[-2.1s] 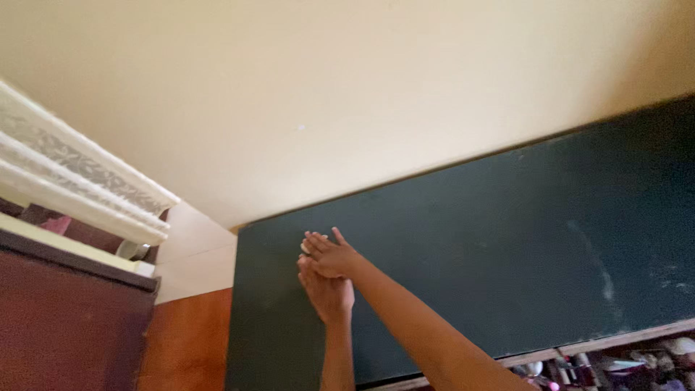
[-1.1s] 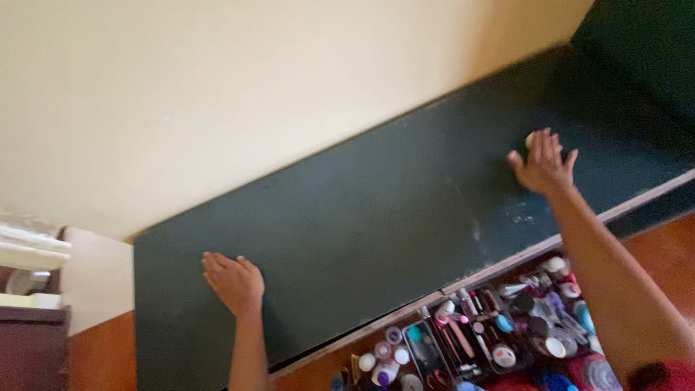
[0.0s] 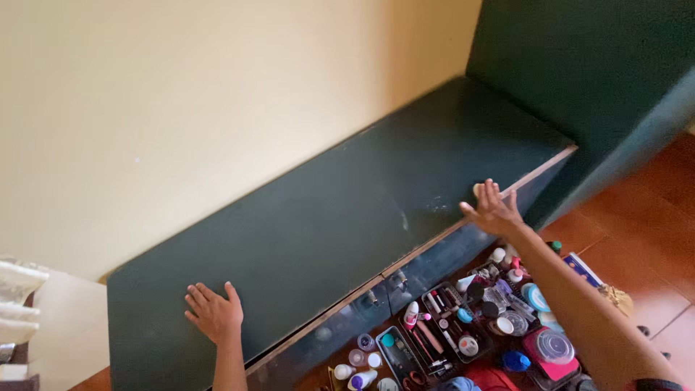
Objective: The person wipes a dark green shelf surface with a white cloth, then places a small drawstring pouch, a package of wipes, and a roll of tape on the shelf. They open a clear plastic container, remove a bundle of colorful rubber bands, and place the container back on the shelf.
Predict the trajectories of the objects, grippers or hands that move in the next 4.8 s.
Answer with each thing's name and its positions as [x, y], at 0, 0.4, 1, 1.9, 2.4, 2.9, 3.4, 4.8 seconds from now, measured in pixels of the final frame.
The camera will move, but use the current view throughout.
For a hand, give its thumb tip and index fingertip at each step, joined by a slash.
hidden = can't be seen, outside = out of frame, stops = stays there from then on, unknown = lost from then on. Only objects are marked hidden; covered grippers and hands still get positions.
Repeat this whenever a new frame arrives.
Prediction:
white cloth: [482, 192] [356, 278] [494, 174] [521, 158] [556, 146] [552, 136] [356, 200] [431, 91]
left hand: [227, 284]/[194, 284] [296, 254]/[269, 247] [316, 240]/[298, 231] [300, 228]/[289, 238] [299, 220]/[288, 218] [315, 216]/[285, 209] [306, 221]/[285, 210] [310, 223]/[290, 212]
right hand: [459, 207]/[482, 187] [344, 326]/[355, 271] [456, 192]/[490, 163] [490, 174]/[518, 153] [519, 156]/[555, 137] [511, 148]/[549, 129] [354, 228]/[356, 184] [414, 109]/[431, 86]

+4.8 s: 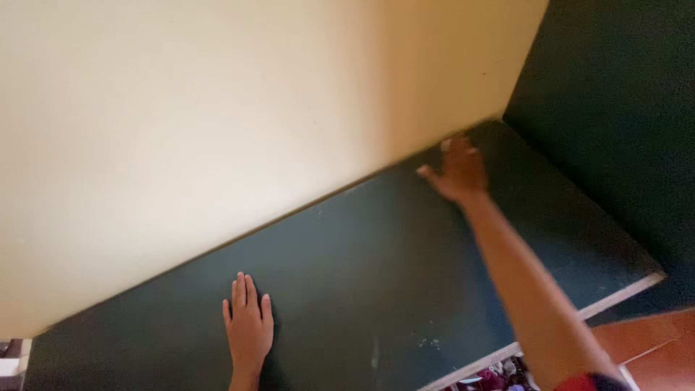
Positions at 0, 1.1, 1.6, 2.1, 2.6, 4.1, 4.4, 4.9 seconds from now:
white cloth: [452, 148] [624, 249] [470, 278] [336, 326] [337, 325] outside outside outside
left hand: [264, 297]/[246, 278] [269, 283]/[248, 264] [272, 279]/[253, 260] [266, 280]/[248, 261] [360, 348]/[340, 309] outside outside outside
right hand: [422, 171]/[452, 141] [567, 256]/[625, 237] [420, 303]/[465, 273] [391, 315]/[409, 286] [401, 313]/[407, 285] [425, 301]/[430, 276] [430, 293]/[433, 276] [426, 301]/[430, 282]

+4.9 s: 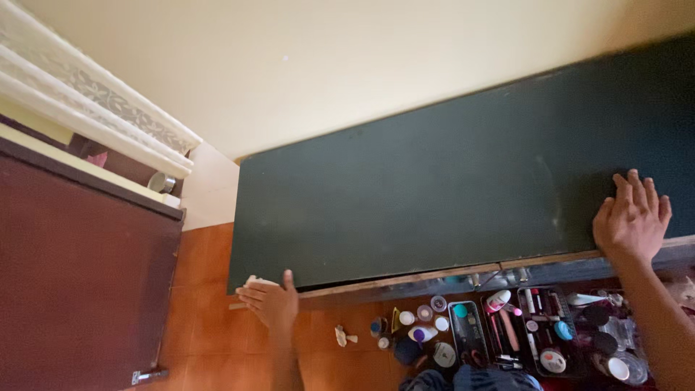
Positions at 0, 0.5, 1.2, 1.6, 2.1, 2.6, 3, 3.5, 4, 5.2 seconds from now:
white cloth: [258, 287] [330, 232] [261, 219] [300, 187] [417, 146] [244, 189] [345, 143] [377, 137] [254, 167] [239, 270]
left hand: [285, 273]/[245, 285] [384, 232]/[336, 220] [294, 216]/[254, 211] [335, 194]/[303, 179] [461, 174]/[422, 136] [273, 183]/[237, 177] [389, 156]/[353, 135] [409, 153]/[383, 131] [269, 162]/[249, 157] [255, 271]/[228, 263]
right hand: [613, 198]/[623, 181] [610, 199]/[621, 178] [615, 199]/[624, 178] [608, 200]/[621, 176] [617, 202]/[630, 178] [622, 204]/[633, 188] [617, 204]/[629, 180] [622, 204]/[635, 180] [629, 199]/[639, 186] [622, 188]/[632, 174]

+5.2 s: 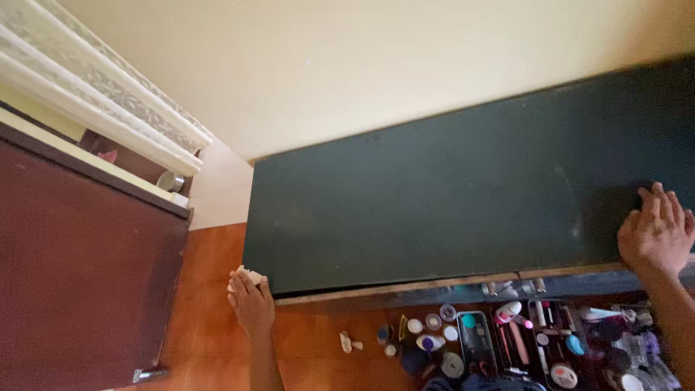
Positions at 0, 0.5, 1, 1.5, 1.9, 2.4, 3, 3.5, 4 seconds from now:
white cloth: [249, 278] [294, 281] [422, 198] [392, 201] [260, 233] [533, 191] [294, 207] [300, 177] [501, 158]
left hand: [264, 279]/[238, 270] [321, 268]/[285, 274] [459, 212]/[416, 188] [384, 200]/[387, 207] [265, 227]/[264, 224] [532, 193]/[535, 186] [293, 213]/[291, 204] [303, 179]/[300, 170] [502, 168]/[504, 156]
right hand: [638, 211]/[648, 196] [627, 221]/[640, 197] [629, 220]/[640, 196] [627, 219]/[638, 196] [629, 221]/[641, 198] [638, 226]/[651, 204] [633, 225]/[647, 203] [652, 232]/[661, 211] [647, 230]/[664, 210]

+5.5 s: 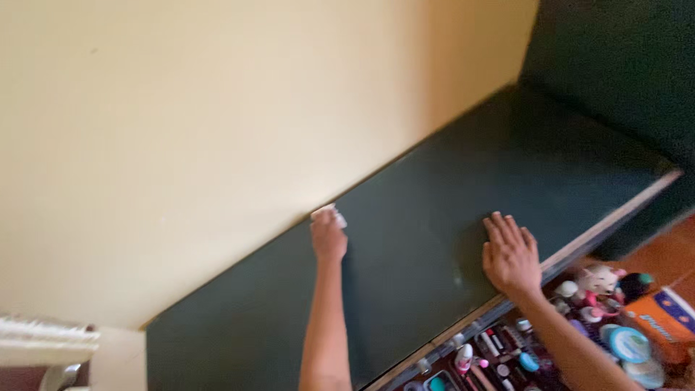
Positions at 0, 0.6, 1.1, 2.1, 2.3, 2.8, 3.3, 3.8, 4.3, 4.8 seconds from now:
white cloth: [330, 216] [410, 250] [387, 251] [523, 163] [422, 183] [298, 268] [465, 128] [346, 195] [378, 207] [511, 203]
left hand: [334, 226]/[330, 210] [417, 260]/[413, 237] [318, 294]/[290, 292] [318, 282]/[288, 279] [318, 280]/[288, 276] [312, 288]/[288, 281] [311, 284]/[286, 278] stops
right hand: [487, 242]/[491, 217] [489, 241]/[493, 216] [390, 287]/[383, 253] [497, 181]/[525, 153] [405, 207]/[419, 183] [296, 284]/[295, 255] [453, 143]/[462, 124] [340, 223]/[347, 197] [371, 233]/[383, 205] [493, 224]/[510, 201]

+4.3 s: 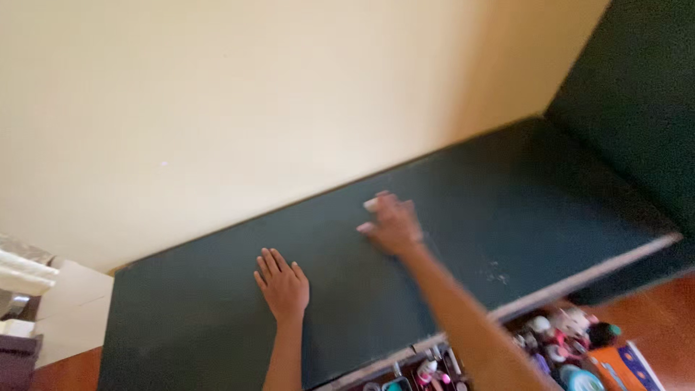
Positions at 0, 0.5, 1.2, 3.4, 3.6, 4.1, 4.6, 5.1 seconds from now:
white cloth: [377, 205] [502, 230] [457, 272] [614, 233] [623, 222] [612, 214] [503, 158] [367, 184]
right hand: [364, 228]/[381, 204] [482, 246]/[502, 228] [442, 304]/[458, 268] [588, 251]/[619, 224] [594, 235]/[625, 215] [582, 228]/[615, 204] [479, 180]/[500, 157] [363, 218]/[364, 186]

